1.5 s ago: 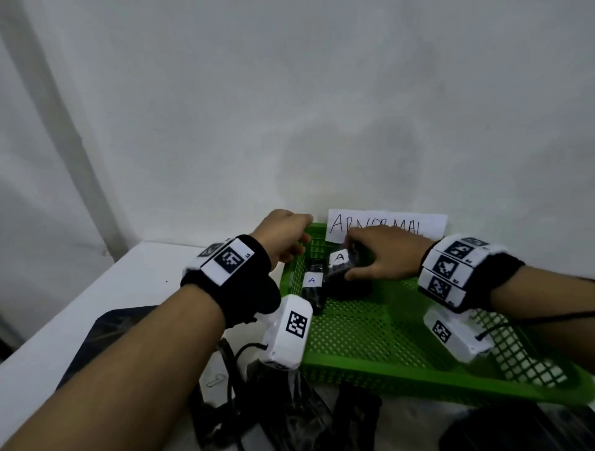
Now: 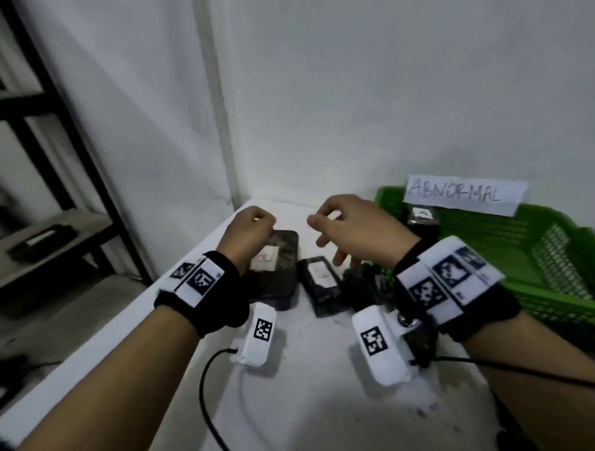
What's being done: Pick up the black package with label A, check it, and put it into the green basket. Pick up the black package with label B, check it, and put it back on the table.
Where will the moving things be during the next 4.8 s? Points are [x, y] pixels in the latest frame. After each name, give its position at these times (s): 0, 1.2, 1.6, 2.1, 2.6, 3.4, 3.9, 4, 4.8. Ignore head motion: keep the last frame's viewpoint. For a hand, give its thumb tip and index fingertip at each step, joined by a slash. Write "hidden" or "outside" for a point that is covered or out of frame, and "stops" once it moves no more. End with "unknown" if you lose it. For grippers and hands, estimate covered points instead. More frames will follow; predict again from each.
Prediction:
rounded black package with B label: [273, 268] outside [582, 200] [585, 218] outside [588, 236] outside outside outside
left hand: [275, 217]/[279, 222] [545, 209]/[522, 185] [549, 205]/[515, 188] [562, 218]/[523, 190] [527, 208]/[526, 185] [570, 220]/[496, 168] [593, 219]/[535, 164] [585, 200]/[544, 172] [551, 187]/[512, 182]
right hand: [308, 218]/[317, 228] outside outside outside outside outside outside outside outside

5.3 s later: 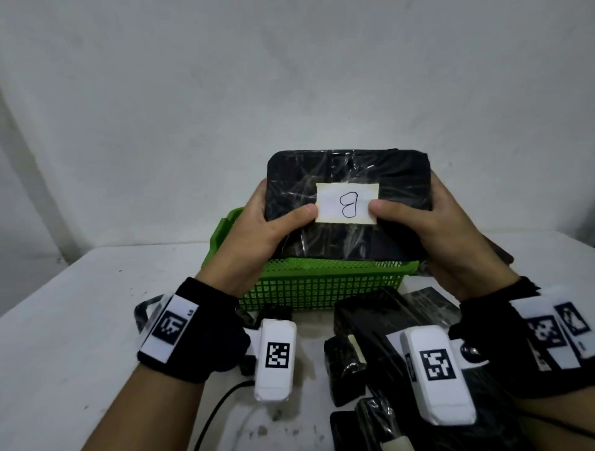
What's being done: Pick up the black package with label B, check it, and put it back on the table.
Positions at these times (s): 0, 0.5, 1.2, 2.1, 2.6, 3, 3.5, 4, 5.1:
rounded black package with B label: [349, 205] [351, 200] [351, 218] [336, 205] [376, 214] [345, 209] [349, 206] [329, 195] [360, 195]
left hand: [312, 208]/[302, 183] [282, 162]/[311, 172] [321, 173]/[343, 165] [330, 199]/[302, 165] [353, 207]/[339, 173] [343, 251]/[314, 161] [324, 253]/[336, 157] [332, 215]/[311, 167] [338, 245]/[337, 168]
right hand: [375, 205]/[382, 171] [382, 194]/[399, 166] [366, 238]/[359, 160] [400, 173]/[361, 198] [374, 219]/[378, 174] [378, 206]/[357, 166] [358, 224]/[362, 146] [378, 187]/[364, 157] [355, 208]/[382, 139]

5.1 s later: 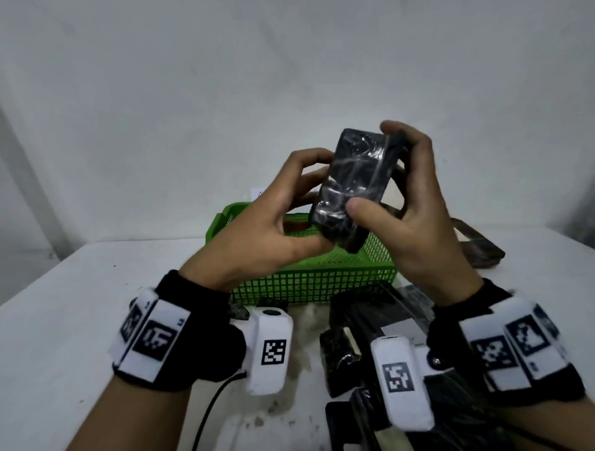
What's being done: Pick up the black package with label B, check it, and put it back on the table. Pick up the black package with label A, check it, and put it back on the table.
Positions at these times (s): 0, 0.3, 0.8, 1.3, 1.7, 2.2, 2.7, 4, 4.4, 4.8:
rounded black package with B label: [357, 189] [351, 197] [351, 186] [345, 179] [429, 193] [533, 249] [515, 271] [504, 292] stops
large black box package with white A label: [398, 344] [398, 344] [398, 344] [398, 344] [398, 344] [398, 344] [398, 344] [410, 388] [412, 382] [367, 359]
left hand: [335, 239]/[334, 162] [330, 247]/[328, 171] [315, 199]/[312, 166] [324, 204]/[305, 150] [381, 181]/[372, 164] [517, 253]/[484, 236] [510, 272]/[491, 273] [385, 328]/[324, 282] [395, 314]/[318, 266] [362, 278]/[324, 247]
right hand: [351, 201]/[378, 133] [342, 212]/[369, 139] [359, 184]/[381, 127] [368, 181]/[390, 178] [456, 162]/[465, 160] [540, 237]/[561, 255] [501, 271]/[531, 289] [376, 336]/[410, 300] [388, 344]/[408, 360] [414, 305]/[401, 338]

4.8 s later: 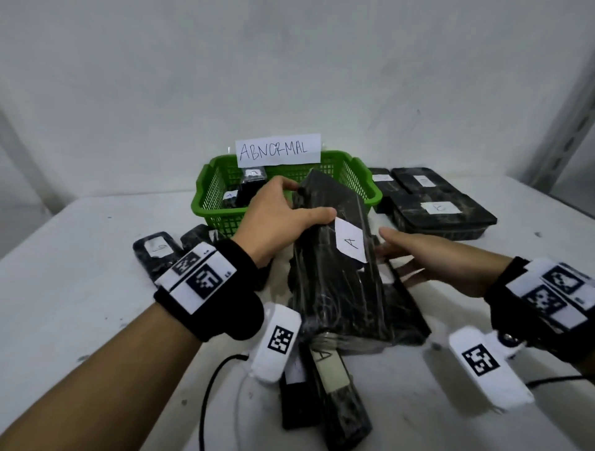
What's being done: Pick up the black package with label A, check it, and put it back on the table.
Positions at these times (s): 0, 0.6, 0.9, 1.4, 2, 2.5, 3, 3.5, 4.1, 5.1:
large black box package with white A label: [337, 260] [320, 189] [327, 146] [291, 134] [293, 133] [290, 139] [289, 149] [302, 128] [297, 138] [296, 135]
left hand: [336, 207]/[305, 185] [305, 140]/[284, 127] [273, 188]/[262, 171] [220, 140]/[206, 107] [254, 135]/[224, 106] [238, 123]/[234, 121] [243, 127]/[232, 126] [235, 114]/[247, 129] [252, 142]/[244, 141] [253, 127]/[235, 120]
right hand: [378, 229]/[367, 257] [336, 163]/[324, 174] [339, 150]/[345, 148] [333, 137]/[344, 119] [325, 131]/[328, 119] [319, 136]/[338, 107] [334, 118]/[343, 117] [346, 115]/[361, 94] [334, 135]/[360, 90] [334, 124]/[349, 107]

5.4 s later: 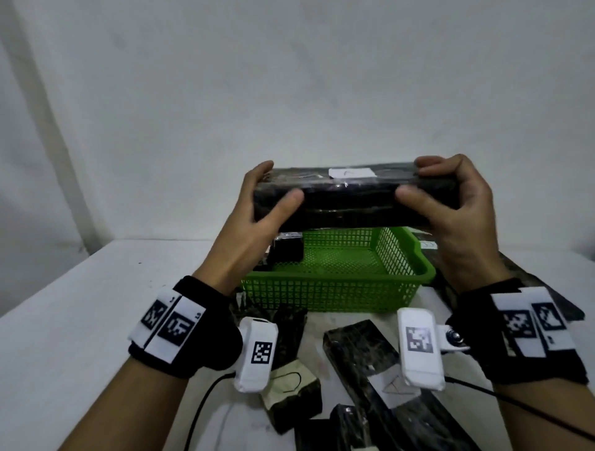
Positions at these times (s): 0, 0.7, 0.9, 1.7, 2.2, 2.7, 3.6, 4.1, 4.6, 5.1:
large black box package with white A label: [355, 196] [329, 192] [335, 186] [349, 204] [327, 171] [377, 198] [314, 200] [292, 199] [354, 190] [346, 178]
left hand: [299, 185]/[279, 161] [273, 188]/[237, 142] [249, 174]/[253, 157] [292, 173]/[333, 169] [305, 236]/[307, 172] [356, 271]/[343, 198] [269, 176]/[320, 186] [279, 171]/[304, 174] [330, 227]/[327, 173] [314, 224]/[315, 170]
right hand: [401, 185]/[422, 177] [373, 203]/[393, 169] [380, 197]/[411, 162] [335, 218]/[352, 154] [371, 182]/[381, 140] [347, 204]/[396, 157] [312, 230]/[340, 154] [329, 182]/[321, 159] [340, 198]/[366, 182] [379, 155]/[383, 138]

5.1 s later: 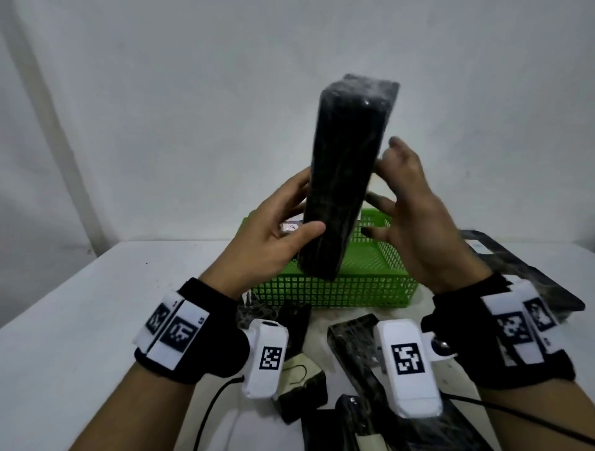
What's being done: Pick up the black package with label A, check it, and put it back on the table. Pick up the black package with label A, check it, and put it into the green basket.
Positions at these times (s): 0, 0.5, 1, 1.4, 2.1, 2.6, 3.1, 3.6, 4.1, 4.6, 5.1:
large black box package with white A label: [346, 177] [370, 185] [338, 199] [329, 169] [444, 197] outside [573, 356] outside stops
slim black package with yellowish A label: [363, 431] [363, 431] [363, 431] [363, 431] [363, 431] [363, 431] [363, 431] [363, 431] outside [350, 282] [315, 207]
thin flat black package with white B label: [323, 432] [323, 432] [323, 432] [323, 432] [323, 432] [323, 432] [323, 432] [323, 432] outside [308, 436] [308, 436]
left hand: [316, 222]/[316, 169] [326, 229]/[325, 175] [348, 234]/[326, 160] [267, 169]/[293, 169] [337, 205]/[346, 178] [509, 334]/[486, 339] [498, 329]/[460, 332] [369, 307]/[349, 319] [331, 419]/[313, 415] [320, 319]/[310, 283] [294, 203]/[282, 192]
right hand: [377, 153]/[382, 136] [370, 169]/[371, 159] [348, 180]/[354, 156] [354, 194]/[384, 129] [481, 194]/[522, 178] outside [584, 328]/outside [374, 335]/[372, 289] outside/[345, 415] [371, 261]/[365, 245] [325, 203]/[333, 194]

